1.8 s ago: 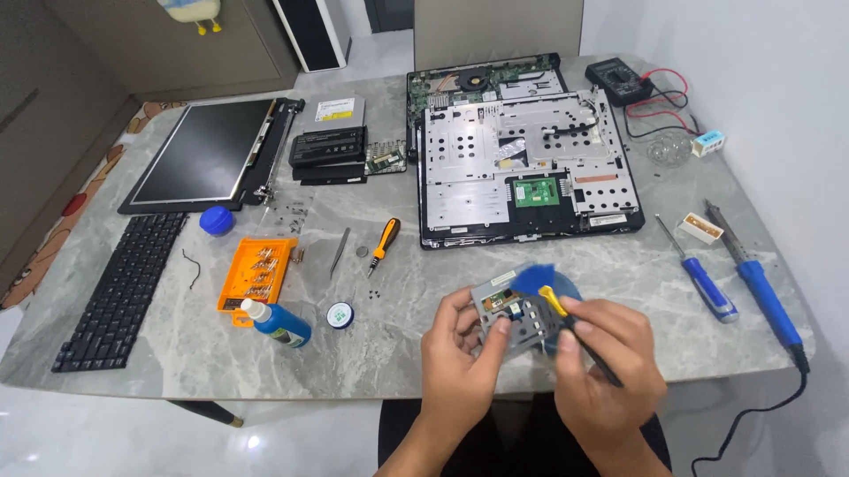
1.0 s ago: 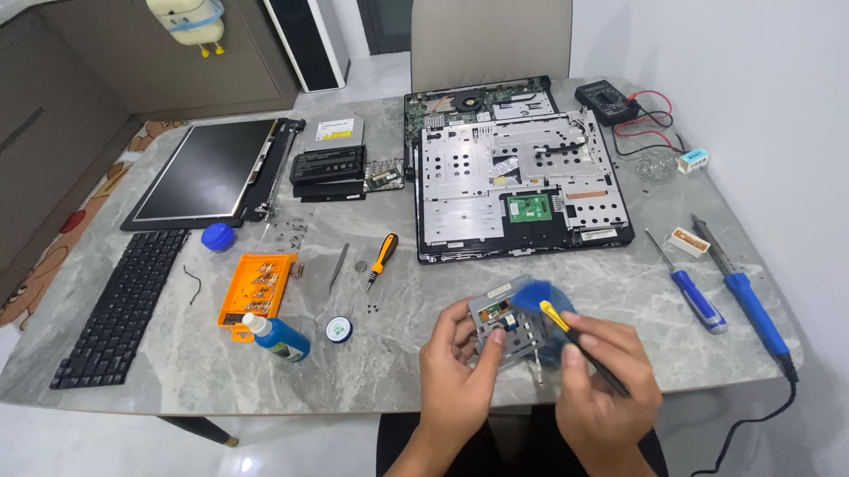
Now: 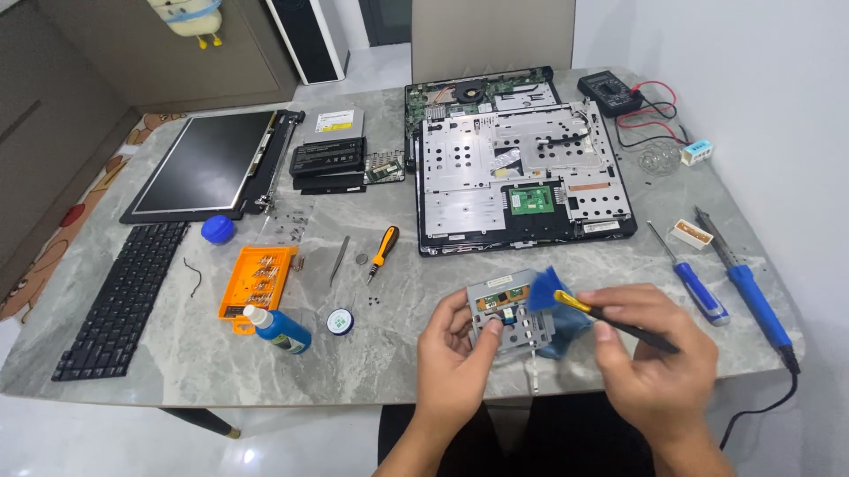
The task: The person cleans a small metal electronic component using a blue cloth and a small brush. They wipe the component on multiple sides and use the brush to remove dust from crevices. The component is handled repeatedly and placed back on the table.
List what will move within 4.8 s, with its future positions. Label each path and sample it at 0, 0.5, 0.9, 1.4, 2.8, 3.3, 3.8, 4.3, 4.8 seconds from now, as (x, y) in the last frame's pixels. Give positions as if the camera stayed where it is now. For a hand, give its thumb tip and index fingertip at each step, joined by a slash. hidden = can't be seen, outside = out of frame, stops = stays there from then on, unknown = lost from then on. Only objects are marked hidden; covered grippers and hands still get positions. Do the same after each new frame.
small metal bracket with circuit board: (509, 317) (514, 311) (483, 305) (492, 234) (480, 232) (491, 241) stops
small brush with blue bristles: (590, 311) (553, 323) (618, 289) (616, 284) (607, 276) stops
blue cloth: (570, 327) (570, 327) (570, 327) (570, 327) (555, 260) (556, 255) (517, 239) (506, 233) (507, 230)
left hand: (497, 322)/(486, 291) (507, 327)/(497, 294) (472, 307)/(458, 277) (480, 230)/(487, 217) (467, 232)/(475, 216) (477, 245)/(483, 226) (487, 253)/(484, 214) stops
right hand: (601, 317)/(610, 317) (555, 334)/(563, 334) (618, 298)/(632, 294) (613, 301)/(623, 282) (615, 267)/(610, 280) (576, 275)/(602, 270) (513, 266)/(529, 275) (500, 264)/(510, 271) (511, 260)/(522, 265)

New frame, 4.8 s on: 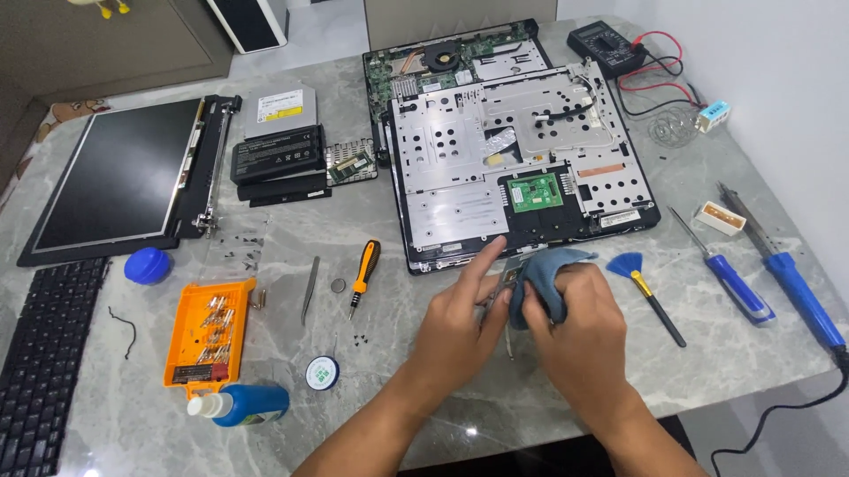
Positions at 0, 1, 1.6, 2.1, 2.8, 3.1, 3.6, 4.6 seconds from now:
small metal bracket with circuit board: (508, 276) (509, 278) (510, 272) (507, 271) (491, 286) (510, 271) (495, 270) (494, 279)
blue cloth: (547, 278) (615, 299) (618, 286) (544, 273) (526, 282) (604, 287) (632, 307) hidden
left hand: (510, 296)/(502, 241) (493, 278)/(471, 220) (492, 279)/(471, 221) (506, 292)/(498, 237) (511, 303)/(511, 243) (498, 281)/(485, 228) (473, 265)/(463, 224) (473, 271)/(460, 252)
right hand: (531, 287)/(547, 294) (638, 284)/(651, 274) (590, 288)/(651, 278) (530, 288)/(539, 272) (516, 300)/(518, 284) (605, 282)/(644, 267) (620, 294)/(631, 286) (509, 262)/(517, 237)

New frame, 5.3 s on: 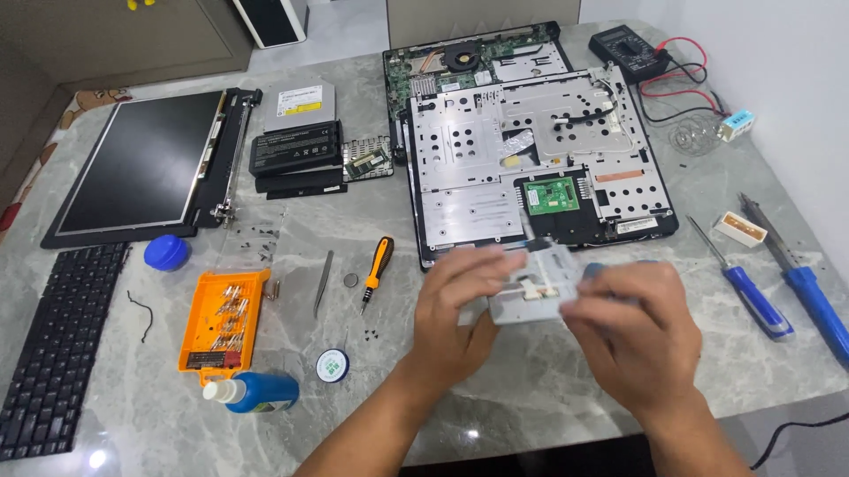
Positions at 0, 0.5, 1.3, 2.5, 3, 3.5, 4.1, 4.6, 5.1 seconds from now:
small metal bracket with circuit board: (533, 285) (545, 262) (531, 269) (542, 279) (536, 287) (543, 264) (524, 275) (529, 295) (521, 303)
left hand: (507, 297)/(497, 283) (519, 290)/(520, 287) (516, 281)/(497, 298) (527, 290)/(516, 295) (492, 267)/(504, 276) (521, 307)/(540, 265) (497, 273)/(498, 259) (513, 281)/(511, 275) (501, 277)/(502, 288)
right hand: (569, 303)/(570, 304) (576, 300)/(573, 304) (555, 293)/(555, 292) (596, 264)/(589, 250) (571, 285)/(566, 309) (548, 304)/(561, 295) (563, 290)/(565, 265) (547, 287)/(564, 249) (541, 272)/(545, 265)

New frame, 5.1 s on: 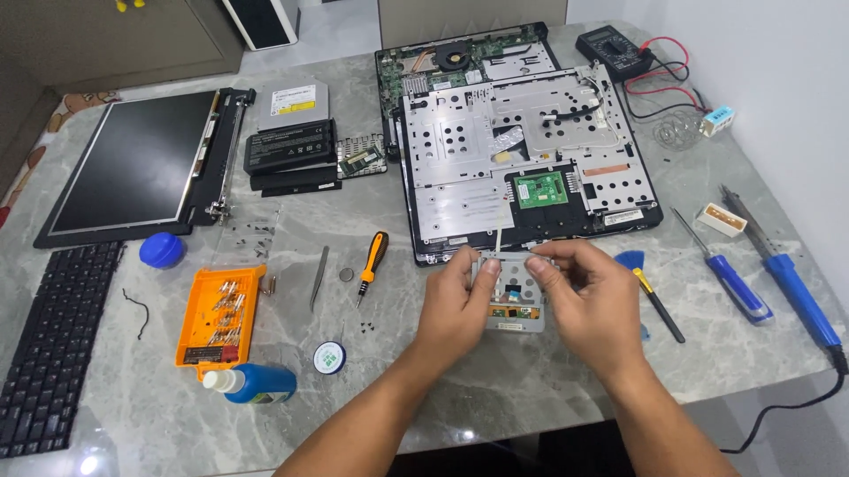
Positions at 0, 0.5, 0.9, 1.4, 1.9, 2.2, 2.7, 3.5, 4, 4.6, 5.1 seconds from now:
small metal bracket with circuit board: (512, 290) (529, 283) (518, 252) (535, 271) (527, 290) (533, 286) (531, 290) (531, 296) (525, 251) (490, 220) (491, 219)
blue cloth: (643, 331) (613, 311) (595, 299) (607, 268) (554, 258) (565, 261) (556, 265) (543, 271) (590, 313) (582, 302) (582, 302)
left hand: (492, 265)/(493, 277) (514, 277)/(517, 265) (512, 278)/(503, 235) (519, 290)/(527, 246) (527, 302)/(531, 247) (533, 302)/(536, 245) (527, 308)/(535, 250) (529, 308)/(536, 251) (508, 277)/(484, 229) (473, 245)/(455, 220) (471, 249)/(468, 223)
right hand: (531, 260)/(535, 252) (557, 245)/(558, 239) (587, 311)/(591, 279) (597, 264)/(601, 249) (537, 257)/(543, 243) (550, 256)/(556, 244) (550, 259)/(548, 250) (539, 278)/(538, 269) (579, 316)/(585, 283) (517, 227)/(511, 169) (560, 206)/(550, 189)

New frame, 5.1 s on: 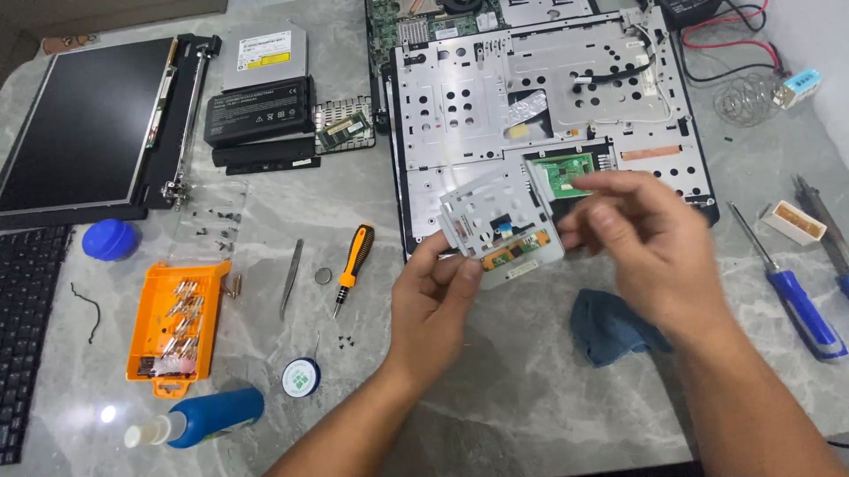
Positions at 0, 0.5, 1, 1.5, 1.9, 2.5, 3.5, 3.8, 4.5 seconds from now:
small metal bracket with circuit board: (500, 225) (492, 228) (501, 235) (509, 242) (524, 248) (535, 257) (544, 267) (541, 264) (543, 319)
blue cloth: (613, 327) (613, 327) (661, 358) (663, 311) (567, 297) (569, 294) (602, 288) (637, 308) (709, 359)
left hand: (472, 266)/(470, 226) (482, 269)/(465, 229) (487, 275)/(472, 236) (499, 285)/(481, 239) (516, 301)/(505, 251) (529, 318)/(517, 260) (526, 321)/(522, 265) (508, 294)/(510, 249) (531, 334)/(507, 274)
right hand: (592, 212)/(580, 187) (626, 347)/(634, 298) (703, 320)/(703, 345) (697, 327)/(720, 299) (565, 300)/(624, 269) (573, 284)/(572, 260) (602, 284)/(645, 241) (680, 300)/(732, 238) (753, 368)/(776, 284)

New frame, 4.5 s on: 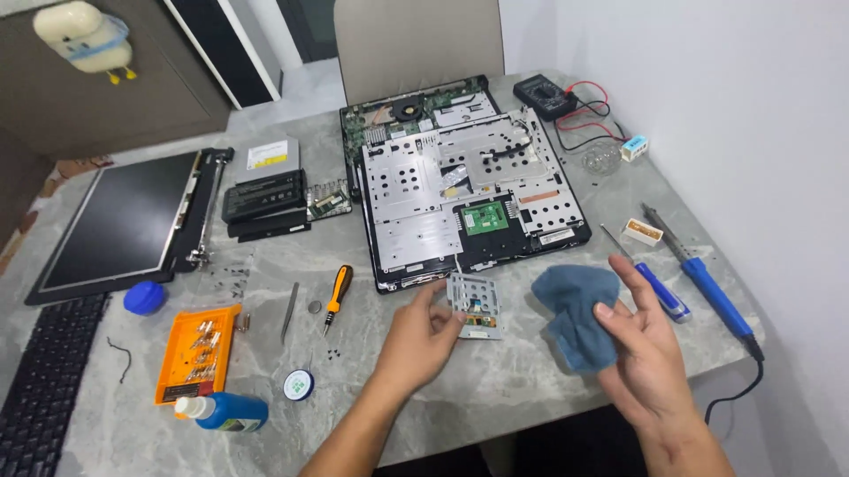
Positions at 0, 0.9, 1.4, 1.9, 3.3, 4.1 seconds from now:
small metal bracket with circuit board: (475, 306) (491, 329) stops
blue cloth: (578, 311) (469, 355) (342, 393) (386, 395) (439, 373) (614, 345)
blue spray bottle: (229, 411) (229, 411) (242, 413) (341, 438) (406, 396) (356, 385)
left hand: (466, 315)/(449, 281) (322, 409)/(300, 409) (251, 424)/(178, 400) (356, 447)/(324, 392) (431, 399)/(415, 355) (385, 402)/(292, 398)
right hand: (599, 308)/(611, 259) (478, 354)/(486, 288) (338, 376)/(341, 328) (397, 402)/(401, 333) (455, 373)/(456, 338) (630, 355)/(658, 323)

